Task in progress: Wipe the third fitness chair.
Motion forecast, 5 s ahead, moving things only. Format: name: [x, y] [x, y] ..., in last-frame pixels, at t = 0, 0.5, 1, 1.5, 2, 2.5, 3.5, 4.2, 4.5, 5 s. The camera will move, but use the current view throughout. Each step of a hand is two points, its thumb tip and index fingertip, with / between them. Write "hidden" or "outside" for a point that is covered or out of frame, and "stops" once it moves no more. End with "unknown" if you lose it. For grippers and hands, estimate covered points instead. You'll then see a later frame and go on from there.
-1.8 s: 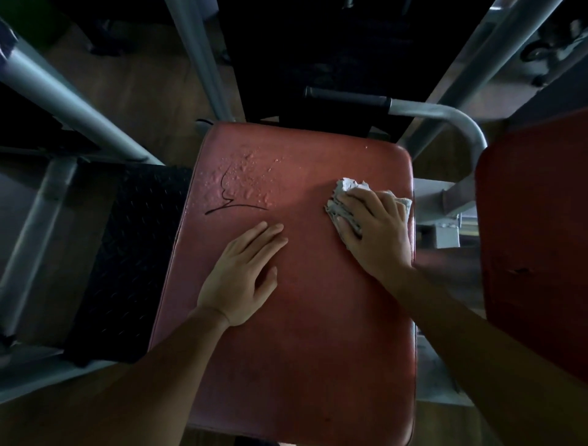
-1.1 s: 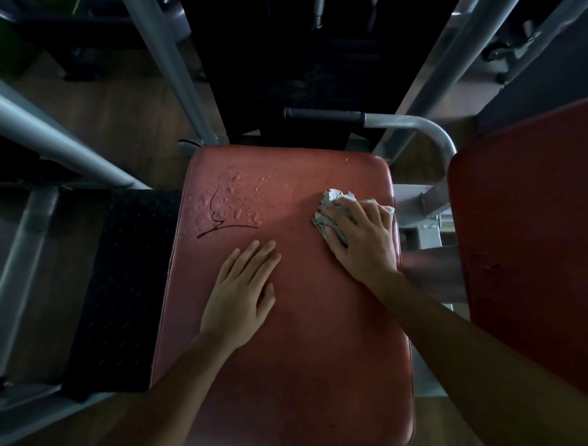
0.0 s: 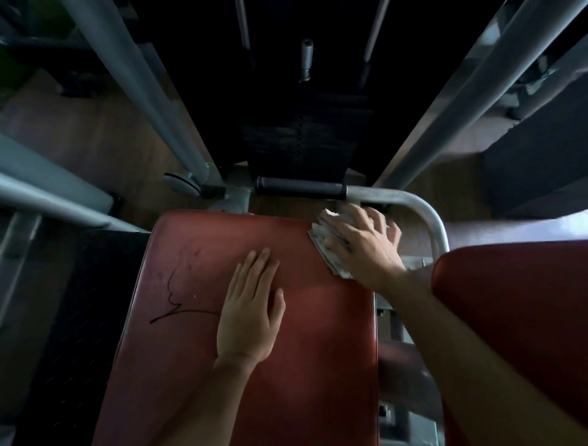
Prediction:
light grey cleaning cloth: [338, 241] [328, 234] [316, 232] [318, 235] [285, 230] [280, 228] [310, 285] [191, 311] [192, 258] [176, 282]
left hand: [277, 287]/[273, 260] [278, 288]/[274, 260] [277, 289]/[273, 260] [277, 288]/[273, 260] [271, 287]/[270, 261] [264, 286]/[265, 268] [294, 288]/[291, 259] [222, 324]/[195, 308] [215, 270]/[204, 234] [199, 293]/[192, 262]
right hand: [327, 236]/[324, 211] [318, 232]/[319, 206] [309, 229]/[305, 205] [314, 239]/[311, 208] [281, 236]/[277, 210] [280, 233]/[274, 210] [339, 297]/[339, 269] [279, 285]/[281, 254] stops

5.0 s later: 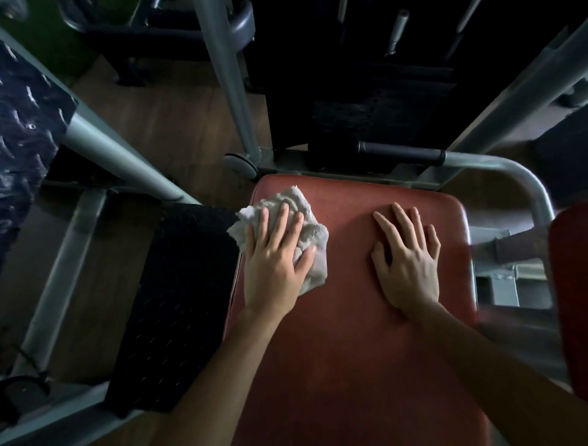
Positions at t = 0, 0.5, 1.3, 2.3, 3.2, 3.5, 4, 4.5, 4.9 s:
light grey cleaning cloth: [281, 238] [292, 212] [303, 195] [295, 193] [263, 219] [251, 325] [246, 349] [242, 344] [243, 341]
left hand: [305, 248]/[294, 221] [324, 220]/[307, 196] [343, 197]/[333, 183] [327, 180]/[335, 169] [288, 226]/[290, 202] [278, 342]/[284, 306] [274, 359]/[279, 316] [265, 358]/[278, 321] [266, 359]/[277, 321]
right hand: [381, 244]/[382, 215] [395, 240]/[398, 210] [394, 241]/[403, 214] [392, 242]/[402, 213] [391, 243]/[399, 215] [380, 263]/[392, 232] [336, 402]/[348, 353] [323, 404]/[343, 358] [317, 401]/[344, 359]

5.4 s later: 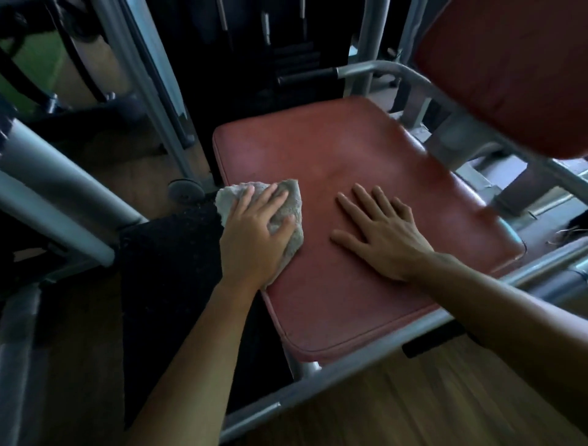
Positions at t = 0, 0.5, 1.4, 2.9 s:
light grey cleaning cloth: [263, 221] [267, 225] [263, 305] [271, 364]
left hand: [290, 211]/[284, 186] [289, 217]/[295, 199] [275, 286]/[268, 253] [260, 340]/[254, 322]
right hand: [335, 231]/[340, 191] [332, 234]/[335, 206] [347, 267]/[349, 278] [315, 281]/[293, 263]

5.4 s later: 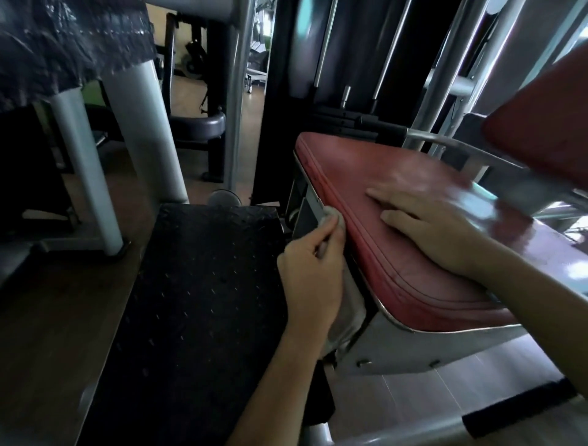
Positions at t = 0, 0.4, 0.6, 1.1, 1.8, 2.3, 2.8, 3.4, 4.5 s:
light grey cleaning cloth: [340, 285] [340, 285] [348, 292] [313, 243] [332, 263] [318, 261] [306, 205] [314, 192] [291, 175]
left hand: [342, 226]/[338, 212] [340, 222]/[336, 209] [348, 240]/[343, 225] [315, 191]/[313, 184] [330, 202]/[326, 193] [325, 208]/[323, 198] [302, 155]/[299, 152] [308, 149]/[306, 152] [281, 136]/[282, 133]
right hand: [384, 209]/[367, 184] [381, 213]/[364, 186] [380, 211]/[363, 187] [358, 188]/[350, 167] [356, 184]/[349, 165] [349, 180]/[343, 173] [342, 160]/[332, 141] [343, 158]/[335, 143] [335, 139]/[329, 132]

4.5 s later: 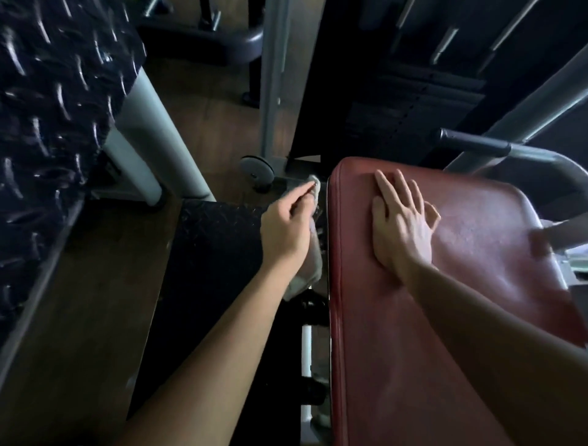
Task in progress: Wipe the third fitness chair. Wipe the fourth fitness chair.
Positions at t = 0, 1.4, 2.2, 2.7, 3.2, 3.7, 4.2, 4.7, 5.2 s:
light grey cleaning cloth: [310, 244] [328, 231] [328, 235] [333, 245] [441, 262] [472, 283] [469, 284] [482, 294] hidden
left hand: [306, 196]/[310, 181] [325, 186]/[323, 183] [336, 185]/[331, 177] [366, 221]/[360, 200] [469, 260]/[436, 224] [445, 285]/[419, 248] [413, 283]/[408, 254] [432, 287]/[412, 255] unknown
right hand: [381, 200]/[381, 174] [387, 177]/[390, 154] [388, 176]/[394, 154] [404, 213]/[404, 181] [517, 297]/[510, 259] [546, 297]/[535, 243] [464, 332]/[470, 258] [473, 332]/[484, 273] unknown

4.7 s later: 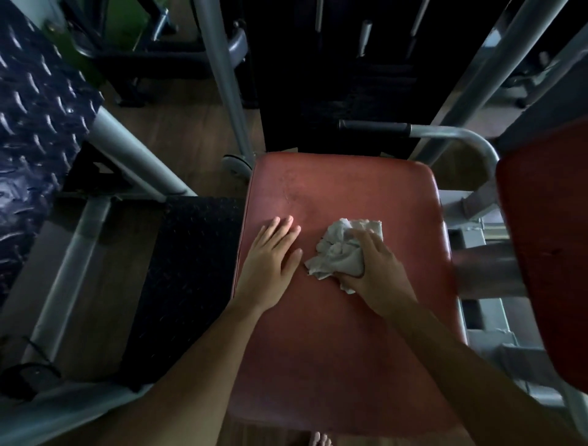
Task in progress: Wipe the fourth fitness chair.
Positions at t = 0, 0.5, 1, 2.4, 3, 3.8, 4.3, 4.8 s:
light grey cleaning cloth: [345, 253] [287, 407] hidden hidden hidden hidden hidden hidden
left hand: [299, 248]/[296, 226] outside/[57, 337] unknown
right hand: [332, 281]/[345, 236] outside/[293, 406] unknown

